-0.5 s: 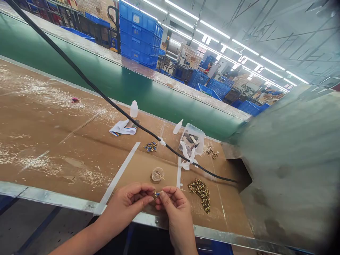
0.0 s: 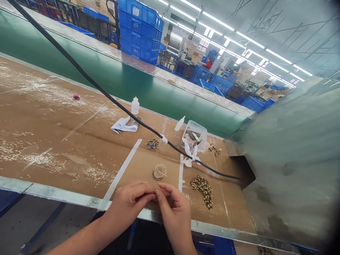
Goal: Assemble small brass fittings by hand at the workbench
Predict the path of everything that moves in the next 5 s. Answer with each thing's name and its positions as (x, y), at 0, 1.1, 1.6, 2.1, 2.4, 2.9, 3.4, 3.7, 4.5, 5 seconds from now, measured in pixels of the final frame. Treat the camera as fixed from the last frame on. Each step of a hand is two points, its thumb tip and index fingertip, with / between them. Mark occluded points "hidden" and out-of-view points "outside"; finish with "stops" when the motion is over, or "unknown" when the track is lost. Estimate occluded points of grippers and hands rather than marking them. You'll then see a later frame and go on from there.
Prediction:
thin wooden toothpick: (162, 173) (164, 172) (162, 172) (168, 177) (159, 182) (159, 183) (157, 183) (156, 185) (164, 173) (162, 172)
left hand: (154, 194)/(159, 196) (149, 184)/(150, 182) (148, 183)/(150, 181) (149, 183)/(151, 182) (149, 184)/(150, 182) (150, 185)/(152, 184) stops
right hand: (158, 192)/(157, 187) (167, 177)/(168, 174) (167, 175)/(165, 176) (178, 178)/(176, 182) (172, 183)/(169, 188) (170, 183)/(168, 188) (166, 186)/(164, 187) (165, 188)/(162, 191) (172, 175)/(171, 177) (170, 175)/(168, 176)

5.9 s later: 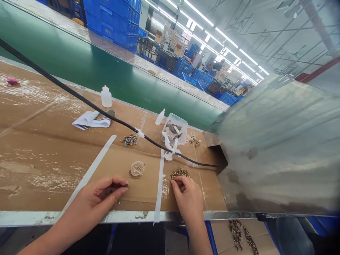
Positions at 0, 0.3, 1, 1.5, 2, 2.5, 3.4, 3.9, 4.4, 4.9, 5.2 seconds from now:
small blue and brass fitting: (127, 186) (126, 187) (128, 193) (128, 193) (130, 193) (130, 192) (130, 193) (130, 194) (131, 198) (131, 200) (132, 197)
small brass cap: (173, 179) (166, 180) (141, 192) (137, 192) (134, 193) (137, 191) (133, 193) (133, 192) (134, 196) (134, 198) (135, 195)
left hand: (126, 190)/(126, 185) (125, 191)/(126, 187) (125, 195)/(129, 194) (126, 195)/(129, 195) (127, 194)/(131, 194) (126, 193)/(130, 193) (125, 194)/(130, 195) (124, 194)/(130, 194) (122, 201)/(131, 200) (124, 199)/(130, 202) (127, 196)/(135, 195)
right hand: (175, 181)/(174, 182) (172, 184)/(166, 180) (143, 193)/(140, 193) (139, 190)/(139, 197) (136, 196)/(136, 189) (139, 194)/(138, 187) (134, 195)/(135, 195) (135, 195)/(134, 196) (134, 198)/(135, 201) (134, 200)/(133, 204) (136, 197)/(136, 200)

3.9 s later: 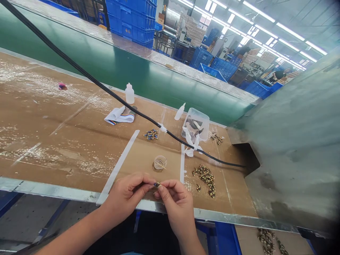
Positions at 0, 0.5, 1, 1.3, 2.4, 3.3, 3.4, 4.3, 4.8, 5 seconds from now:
small blue and brass fitting: (155, 185) (156, 189) (156, 191) (158, 188) (157, 192) (155, 193) (155, 193) stops
small brass cap: (158, 184) (158, 188) (158, 189) (160, 187) (158, 191) (156, 192) (156, 192) (157, 192) (158, 191) (159, 191)
left hand: (150, 184)/(155, 185) (148, 191)/(157, 191) (150, 189)/(156, 192) (152, 187)/(160, 186) (150, 191)/(154, 199) (149, 193)/(154, 199) (152, 197)/(153, 201) (150, 194)/(155, 198) (152, 192)/(156, 199) (152, 191)/(158, 197)
right hand: (160, 187)/(159, 188) (160, 189)/(160, 192) (159, 191)/(158, 195) (161, 189)/(161, 191) (159, 193)/(158, 197) (158, 195)/(158, 199) (150, 194)/(152, 197) (159, 196)/(159, 198) (160, 193)/(160, 196) (161, 193)/(160, 195)

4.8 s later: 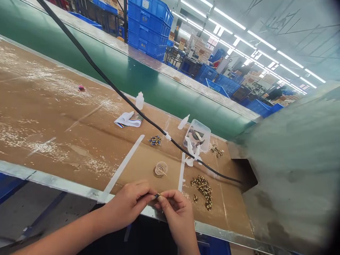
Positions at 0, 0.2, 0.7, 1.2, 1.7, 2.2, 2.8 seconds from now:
right hand: (159, 197)/(159, 200) (161, 197)/(159, 199) (160, 197)/(158, 200) (160, 197)/(159, 200) (164, 199)/(162, 197) stops

